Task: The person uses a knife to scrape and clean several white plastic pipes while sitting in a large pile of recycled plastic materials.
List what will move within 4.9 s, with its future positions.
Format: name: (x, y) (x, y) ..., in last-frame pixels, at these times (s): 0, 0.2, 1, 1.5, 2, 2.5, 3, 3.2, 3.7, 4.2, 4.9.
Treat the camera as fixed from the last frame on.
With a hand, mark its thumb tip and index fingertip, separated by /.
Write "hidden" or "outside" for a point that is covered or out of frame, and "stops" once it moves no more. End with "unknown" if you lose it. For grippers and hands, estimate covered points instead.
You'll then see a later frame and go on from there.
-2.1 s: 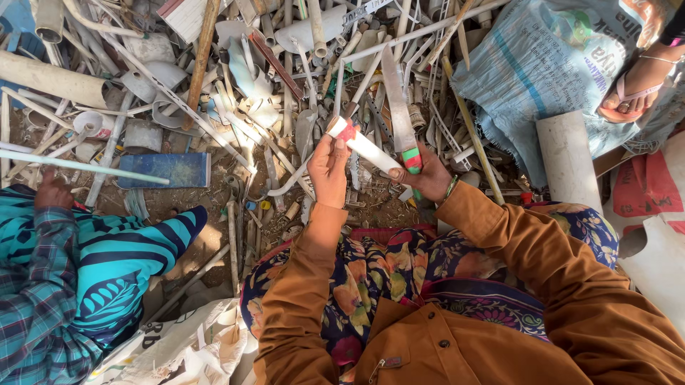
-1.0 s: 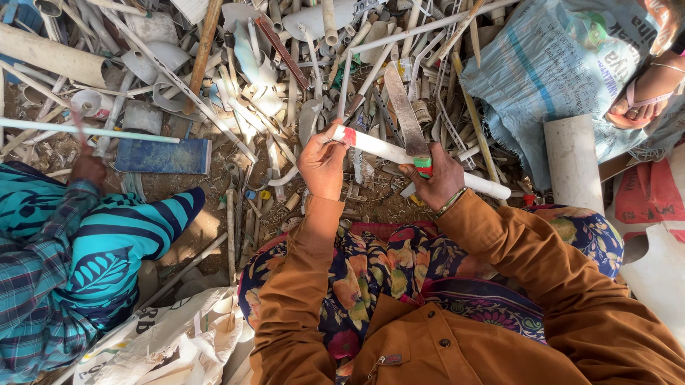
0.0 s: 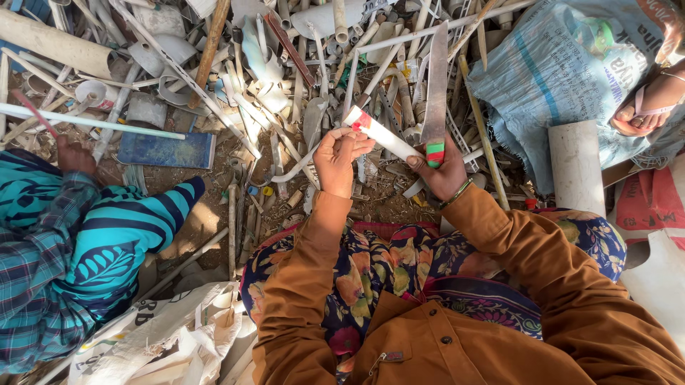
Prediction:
white plastic pipe: (417, 161) (407, 165) (402, 171) (405, 174) (422, 160) (438, 151) (463, 154) (479, 143) (477, 150) (476, 156) (474, 159)
knife with green and red taped handle: (436, 118) (427, 125) (409, 137) (416, 139) (432, 137) (429, 124) (415, 140) stops
strip of red tape: (362, 121) (362, 122) (362, 128) (362, 127) (392, 96) (373, 118) (373, 148) (379, 158) (378, 160) (378, 158) (377, 145)
left hand: (351, 135)/(354, 132) (348, 134)/(353, 134) (347, 137)/(350, 144) (355, 134)/(354, 140) (371, 144)/(369, 141) (344, 126)/(342, 127) (374, 157)/(375, 137) (379, 167)/(377, 155) (381, 167)/(378, 156) (380, 165)/(377, 159) (373, 158)/(375, 150)
right hand: (408, 159)/(421, 138) (407, 163)/(413, 144) (399, 186)/(404, 151) (410, 178)/(405, 152) (426, 164)/(417, 138) (410, 156)/(440, 138) (421, 163)/(439, 148) (439, 161)/(446, 145) (432, 167)/(447, 147) (435, 169)/(442, 150) (427, 166)/(440, 145)

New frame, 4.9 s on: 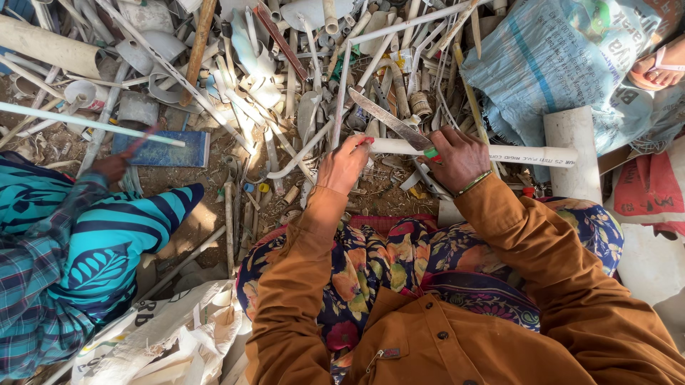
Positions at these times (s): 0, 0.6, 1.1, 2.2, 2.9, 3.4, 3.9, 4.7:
white plastic pipe: (467, 152) (462, 159) (461, 162) (456, 146) (453, 150) (455, 150) (465, 146) (475, 136)
knife with green and red taped handle: (409, 134) (404, 136) (399, 139) (430, 131) (419, 139) (424, 133) (420, 147) (426, 158)
strip of red tape: (369, 141) (369, 142) hidden (371, 127) (366, 139) (371, 136) (370, 157) (387, 185)
left hand: (366, 154)/(368, 145) (364, 146)/(362, 139) (358, 147)/(360, 141) (340, 144)/(343, 148) (339, 140)/(343, 126) (340, 137)/(338, 142) (357, 157)/(365, 146) (384, 180)/(384, 173)
right hand: (420, 160)/(432, 139) (417, 164)/(428, 144) (415, 167)/(424, 147) (426, 153)/(444, 137) (424, 159)/(436, 142) (423, 160)/(442, 140) (434, 157)/(440, 145) (447, 164)/(448, 147)

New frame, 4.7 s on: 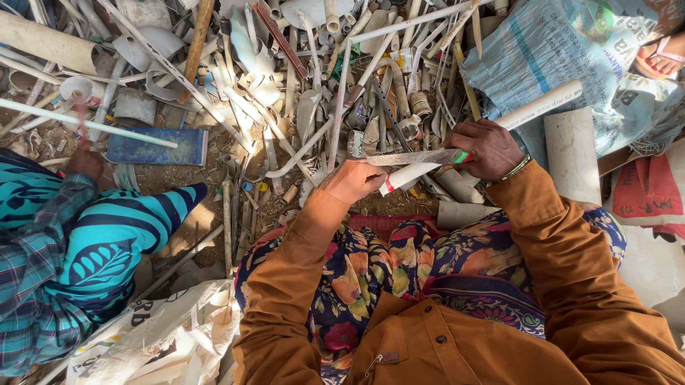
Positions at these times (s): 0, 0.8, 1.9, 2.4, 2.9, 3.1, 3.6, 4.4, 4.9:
white plastic pipe: (477, 136) (471, 144) (450, 157) (434, 162) (431, 160) (416, 165) (408, 173) (405, 163) (436, 153)
knife with green and red taped handle: (428, 157) (417, 146) (390, 160) (379, 155) (433, 118) (434, 127) (416, 152) (424, 128) (451, 142)
strip of red tape: (389, 184) (372, 161) hidden hidden (356, 135) (366, 131) (377, 123) (369, 128) (426, 86)
left hand: (385, 179)/(386, 172) (367, 156)/(367, 150) (354, 141)/(347, 133) (341, 132)/(336, 133) (338, 126)/(346, 133) (360, 133)/(359, 121) (365, 130)/(365, 125) (359, 131)/(362, 129) (394, 134)/(387, 138)
right hand: (449, 163)/(450, 146) (431, 160)/(443, 144) (420, 168)/(415, 156) (410, 171)/(403, 155) (413, 162)/(421, 140) (420, 163)/(416, 144) (415, 164)/(398, 168) (404, 157)/(403, 151) (445, 137)/(422, 150)

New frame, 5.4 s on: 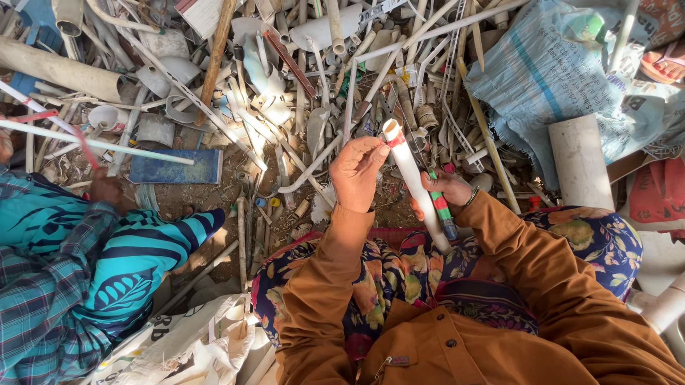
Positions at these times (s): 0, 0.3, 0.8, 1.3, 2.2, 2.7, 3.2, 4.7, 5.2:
white plastic pipe: (417, 187) (419, 193) (419, 193) (418, 195) (360, 179) stops
knife with green and red taped handle: (427, 171) (426, 177) (425, 177) (425, 180) (408, 189) (392, 201) (392, 201) (392, 199) (394, 178)
strip of red tape: (396, 140) (402, 144) (405, 144) (401, 147) (333, 128) (352, 136) (359, 134) (353, 133) (347, 129)
left hand: (385, 150)/(380, 144) (390, 153)/(383, 152) (392, 157)/(389, 156) (386, 158)/(382, 158) (335, 140)/(343, 124) (334, 144)/(361, 135) (342, 145)/(362, 139) (340, 148)/(359, 140) (334, 144)/(359, 128)
right hand: (422, 176)/(408, 191) (425, 179)/(406, 192) (428, 186)/(406, 193) (425, 183)/(406, 193) (410, 215)/(404, 198) (404, 211)/(390, 218) (405, 214)/(398, 231) (398, 211)/(392, 218) (400, 191)/(404, 190)

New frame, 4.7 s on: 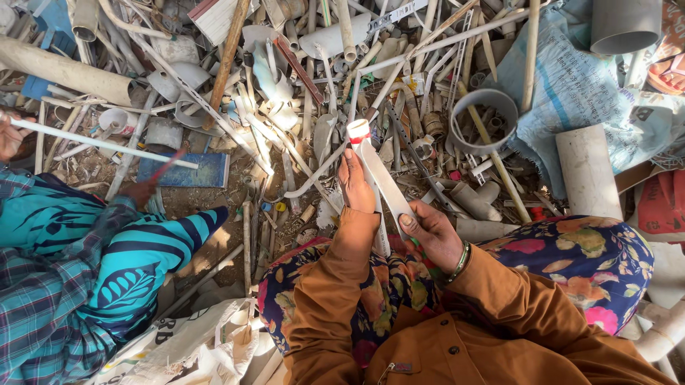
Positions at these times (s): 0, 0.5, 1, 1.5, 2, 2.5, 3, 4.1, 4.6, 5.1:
white plastic pipe: (370, 190) (371, 186) (377, 190) (399, 181) (392, 200) (392, 187) (412, 201) (467, 176) (416, 175) (415, 164)
knife with green and red taped handle: (398, 203) (401, 183) (447, 131) (414, 172) (400, 185) (411, 179) (412, 173) (450, 211) (432, 166) (434, 166)
strip of red tape: (360, 138) (355, 134) (359, 139) (372, 140) (343, 152) (333, 146) (356, 153) (371, 145) hidden hidden
left hand: (347, 152)/(366, 145) (341, 148)/(366, 133) (348, 151)/(378, 150) (352, 147)/(357, 141) (332, 148)/(346, 155) (321, 144)/(332, 148) (346, 153)/(347, 147) (357, 147)/(354, 149) (369, 153)/(359, 159) (358, 175)/(349, 178)
right hand: (404, 216)/(398, 222) (406, 195)/(410, 195) (438, 162)/(449, 154) (401, 198)/(420, 177) (396, 217)/(388, 190) (399, 207)/(399, 187) (430, 209)/(403, 204) (484, 202)/(460, 201) (413, 198)/(418, 178) (416, 179)/(429, 160)

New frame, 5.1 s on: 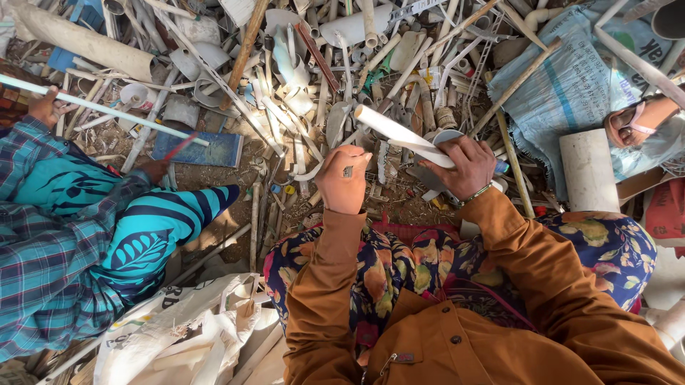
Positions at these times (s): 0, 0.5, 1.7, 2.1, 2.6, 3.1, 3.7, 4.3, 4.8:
white plastic pipe: (426, 150) (395, 190) (395, 187) (399, 199) (295, 207) hidden hidden hidden hidden
knife with green and red taped handle: (444, 153) (431, 181) (447, 144) (428, 150) (448, 118) (426, 159) (469, 182) (515, 120) (504, 136)
beige plastic pipe: (368, 16) (368, 16) (368, 16) (368, 16) (368, 16) (368, 16) (368, 16) (368, 16) outside
left hand: (369, 155)/(360, 156) (362, 219)/(348, 186) (360, 256)/(337, 231) (359, 262)/(346, 266) (292, 329)/(242, 335) outside (420, 185)/(444, 187) (393, 162)/(391, 157) (380, 10)/(383, 23)
right hand: (425, 165)/(440, 146) (434, 171)/(431, 171) (447, 162)/(453, 161) (433, 178)/(437, 176) (455, 140)/(461, 136) (423, 181)/(428, 171) (446, 193)/(450, 183) (502, 148)/(518, 117) (494, 157)/(504, 129)

